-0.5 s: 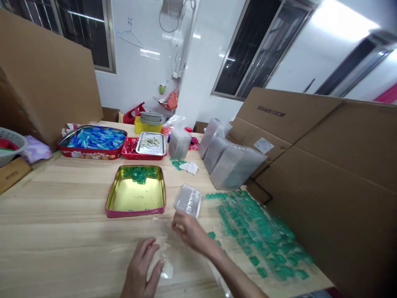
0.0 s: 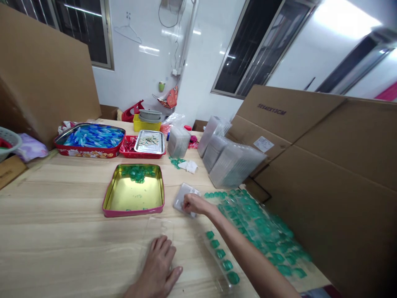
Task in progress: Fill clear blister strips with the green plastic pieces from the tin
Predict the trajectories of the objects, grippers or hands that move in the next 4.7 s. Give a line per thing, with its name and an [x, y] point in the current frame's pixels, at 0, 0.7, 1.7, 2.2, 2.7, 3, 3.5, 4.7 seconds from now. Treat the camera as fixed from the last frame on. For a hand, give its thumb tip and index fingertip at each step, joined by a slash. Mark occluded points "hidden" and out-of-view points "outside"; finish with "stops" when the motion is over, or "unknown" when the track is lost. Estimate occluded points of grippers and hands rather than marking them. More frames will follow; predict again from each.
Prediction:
clear blister strip: [159, 248] [159, 248] [105, 259] [81, 256] [81, 252] [81, 252] hidden hidden
clear blister strip: hidden hidden [184, 200] [153, 242] [141, 258] [126, 258] [98, 258] hidden
left hand: [179, 270]/[179, 253] [176, 271]/[176, 255] [115, 279]/[117, 258] [96, 279]/[100, 258] [160, 277]/[163, 249] [144, 275]/[147, 247] [115, 273]/[121, 245] [114, 267]/[118, 240]
right hand: [188, 210]/[184, 211] [187, 210]/[185, 211] [191, 209]/[189, 212] [158, 279]/[157, 281] [188, 213]/[185, 214] [188, 213]/[185, 213] [189, 213]/[185, 213] [182, 242]/[181, 244]

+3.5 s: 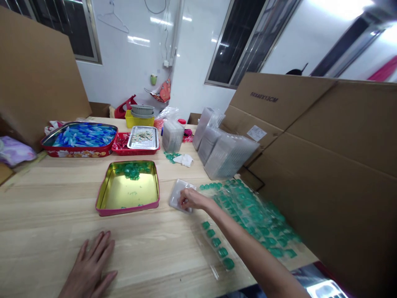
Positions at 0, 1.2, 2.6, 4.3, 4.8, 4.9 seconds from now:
clear blister strip: hidden [179, 201] [102, 277] hidden hidden hidden
clear blister strip: hidden hidden [155, 211] [68, 289] stops
left hand: [112, 269]/[117, 243] [110, 264]/[113, 238] [127, 284]/[130, 248] [141, 255]/[147, 246] unknown
right hand: [184, 206]/[181, 206] [177, 234]/[176, 237] [179, 218]/[179, 222] [153, 181]/[149, 180] [131, 180]/[124, 173] [133, 185]/[128, 180]

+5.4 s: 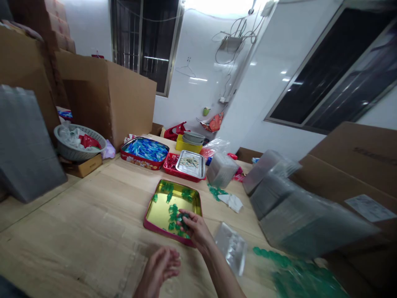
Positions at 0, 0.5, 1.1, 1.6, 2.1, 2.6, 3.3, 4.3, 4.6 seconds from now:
green plastic piece: hidden [176, 272] [170, 287] [174, 266] [171, 261] [171, 262] hidden [177, 261] [177, 261]
green plastic piece: hidden hidden hidden hidden hidden hidden [166, 267] [177, 276] [175, 272]
left hand: [166, 248]/[175, 251] [169, 264]/[167, 269] [170, 284]/[168, 283] [170, 267]/[172, 266] [166, 261]/[171, 260] [168, 259]/[172, 261] [168, 283]/[174, 257] [175, 272]/[171, 273] [170, 270]/[172, 270]
right hand: [182, 217]/[180, 211] [171, 276]/[174, 269] [172, 295]/[174, 287] [176, 267]/[177, 268] [178, 263]/[174, 263] [178, 261]/[171, 258] [174, 268]/[168, 266] [181, 278]/[182, 278] [182, 276]/[178, 276]

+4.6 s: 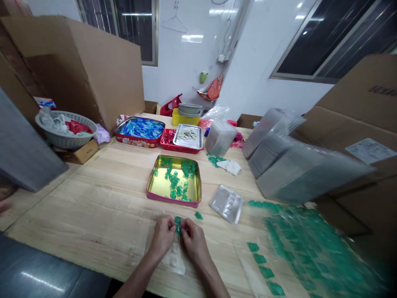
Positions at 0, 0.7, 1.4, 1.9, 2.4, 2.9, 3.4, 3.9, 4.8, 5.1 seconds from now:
green plastic piece: hidden hidden [171, 229] [176, 233] [178, 236] [182, 239] [178, 240] [174, 231] stops
green plastic piece: [198, 215] [198, 215] [198, 215] [198, 215] [198, 215] [198, 215] [198, 215] [214, 228] [175, 238] [172, 240]
left hand: [173, 228]/[175, 228] [172, 226]/[175, 228] [164, 213]/[172, 217] [178, 237]/[176, 233] [180, 238]/[177, 233] [183, 239]/[180, 234] [171, 239]/[176, 239] [170, 237]/[178, 240] [178, 233]/[178, 237] [173, 238]/[175, 235]
right hand: [184, 230]/[181, 231] [180, 230]/[173, 229] [174, 233]/[174, 233] [178, 236]/[183, 238] [180, 236]/[185, 233] [186, 236]/[186, 234] [186, 241]/[185, 241] [210, 228]/[204, 224] [180, 237]/[180, 236] [177, 240]/[173, 243]

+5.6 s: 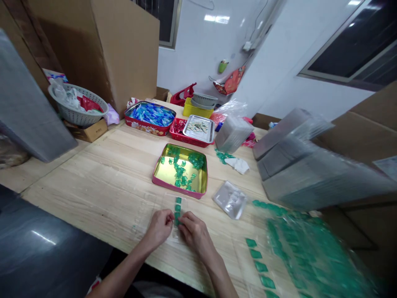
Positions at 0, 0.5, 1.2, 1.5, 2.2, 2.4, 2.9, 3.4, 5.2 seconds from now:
clear blister strip: [177, 219] [177, 219] [177, 219] [177, 219] [177, 219] [177, 219] [177, 219] [177, 219] [187, 215]
green plastic piece: hidden hidden hidden hidden [197, 219] [202, 220] [189, 222] [174, 229] [181, 232]
left hand: [169, 223]/[176, 223] [173, 221]/[177, 225] [174, 221]/[176, 221] [168, 214]/[172, 220] unknown
right hand: [181, 225]/[174, 227] [181, 230]/[173, 227] [193, 188]/[187, 188] [193, 186]/[189, 182] [193, 223]/[191, 215] [199, 223]/[198, 214] [189, 226]/[189, 223] [176, 231]/[170, 234] [190, 204]/[181, 201]

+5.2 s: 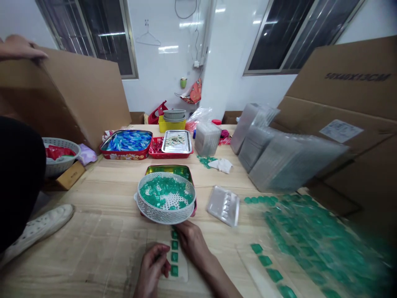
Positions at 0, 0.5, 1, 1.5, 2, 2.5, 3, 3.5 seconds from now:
clear blister strip: [134, 257] [134, 257] [134, 257] [133, 266] [178, 282] stops
clear blister strip: [175, 248] [183, 239] [197, 254] [212, 264] [222, 261] [218, 252] stops
green plastic piece: hidden hidden hidden [206, 234] [212, 229] stops
green plastic piece: [175, 235] hidden hidden hidden [216, 239] stops
green plastic piece: [175, 245] hidden hidden hidden hidden [218, 249] stops
green plastic piece: [174, 257] hidden hidden hidden hidden [223, 261] stops
green plastic piece: [174, 271] hidden hidden hidden hidden [229, 275] stops
right hand: [181, 230]/[171, 229] [184, 229]/[175, 227] [202, 238]/[195, 234] [194, 272]/[188, 252] [210, 272]/[201, 256] [177, 276]/[168, 263] [179, 273]/[176, 264] [181, 266]/[181, 263]

